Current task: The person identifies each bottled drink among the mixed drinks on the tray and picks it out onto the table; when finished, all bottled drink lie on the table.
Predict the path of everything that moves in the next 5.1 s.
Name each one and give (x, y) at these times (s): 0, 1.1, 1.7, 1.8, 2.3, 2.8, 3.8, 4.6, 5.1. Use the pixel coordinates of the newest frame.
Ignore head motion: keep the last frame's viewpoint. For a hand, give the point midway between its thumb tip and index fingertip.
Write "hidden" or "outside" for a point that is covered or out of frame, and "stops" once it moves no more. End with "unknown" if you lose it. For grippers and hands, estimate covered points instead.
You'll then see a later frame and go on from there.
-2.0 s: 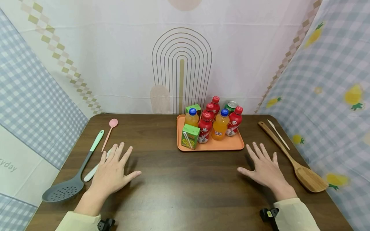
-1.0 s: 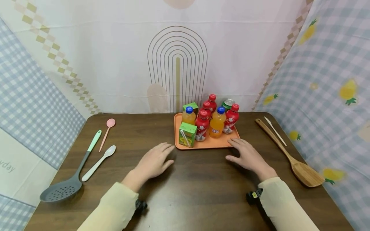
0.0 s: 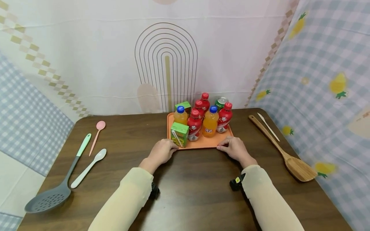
orange soda bottle with blue cap: (181, 117) (181, 117) (181, 117) (181, 117) (181, 119) (181, 119) (172, 111) (140, 117) (131, 131)
left hand: (179, 149) (178, 149) (181, 137) (180, 130) (181, 111) (184, 110) (173, 98) (140, 102) (129, 117)

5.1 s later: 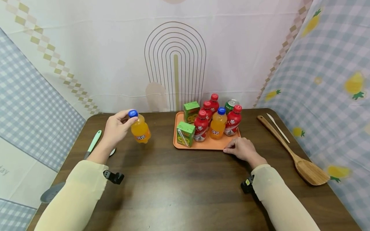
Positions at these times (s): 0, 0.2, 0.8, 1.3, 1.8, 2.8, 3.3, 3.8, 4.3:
left hand: (138, 115) (137, 119) (138, 122) (138, 122) (138, 122) (137, 121) (159, 111) (197, 112) (207, 112)

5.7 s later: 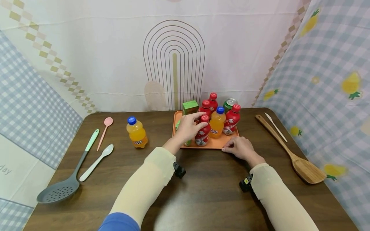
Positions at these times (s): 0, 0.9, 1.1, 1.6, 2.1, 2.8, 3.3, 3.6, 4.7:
red drink bottle with red cap: (203, 132) (200, 133) (199, 135) (182, 137) (165, 135) (156, 134) stops
left hand: (208, 117) (204, 118) (203, 120) (184, 122) (166, 121) (155, 121) (155, 120) stops

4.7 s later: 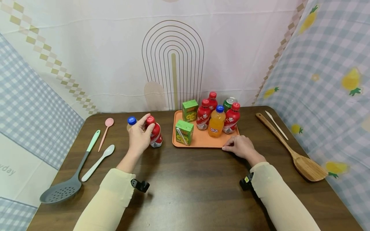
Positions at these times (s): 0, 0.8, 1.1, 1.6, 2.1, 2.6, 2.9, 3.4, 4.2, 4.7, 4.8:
red drink bottle with red cap: (204, 115) (204, 115) (204, 115) (204, 115) (204, 115) (204, 115) (204, 115) (203, 116) (203, 118) (203, 122) (203, 124)
left hand: (154, 118) (154, 118) (153, 117) (157, 110) (184, 110) (200, 105) (206, 103) (208, 102) (207, 104) (207, 108) (207, 109)

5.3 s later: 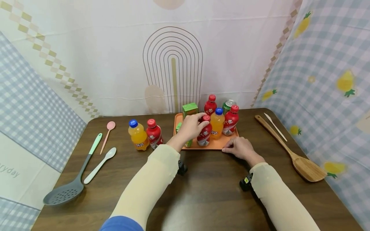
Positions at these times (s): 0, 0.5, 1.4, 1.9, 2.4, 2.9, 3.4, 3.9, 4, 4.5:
red drink bottle with red cap: (205, 132) (205, 133) (205, 134) (205, 134) (183, 147) (148, 150) (136, 149) stops
left hand: (209, 118) (209, 119) (210, 120) (208, 122) (184, 135) (148, 138) (135, 135) stops

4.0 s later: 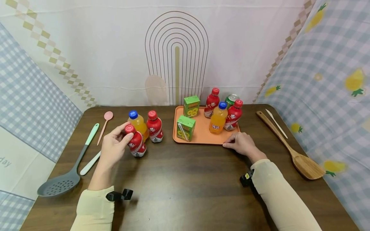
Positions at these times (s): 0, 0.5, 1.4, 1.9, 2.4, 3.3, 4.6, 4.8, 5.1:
left hand: (133, 128) (134, 127) (134, 127) (133, 127) (133, 127) (131, 125) (213, 113) (222, 109) (225, 105)

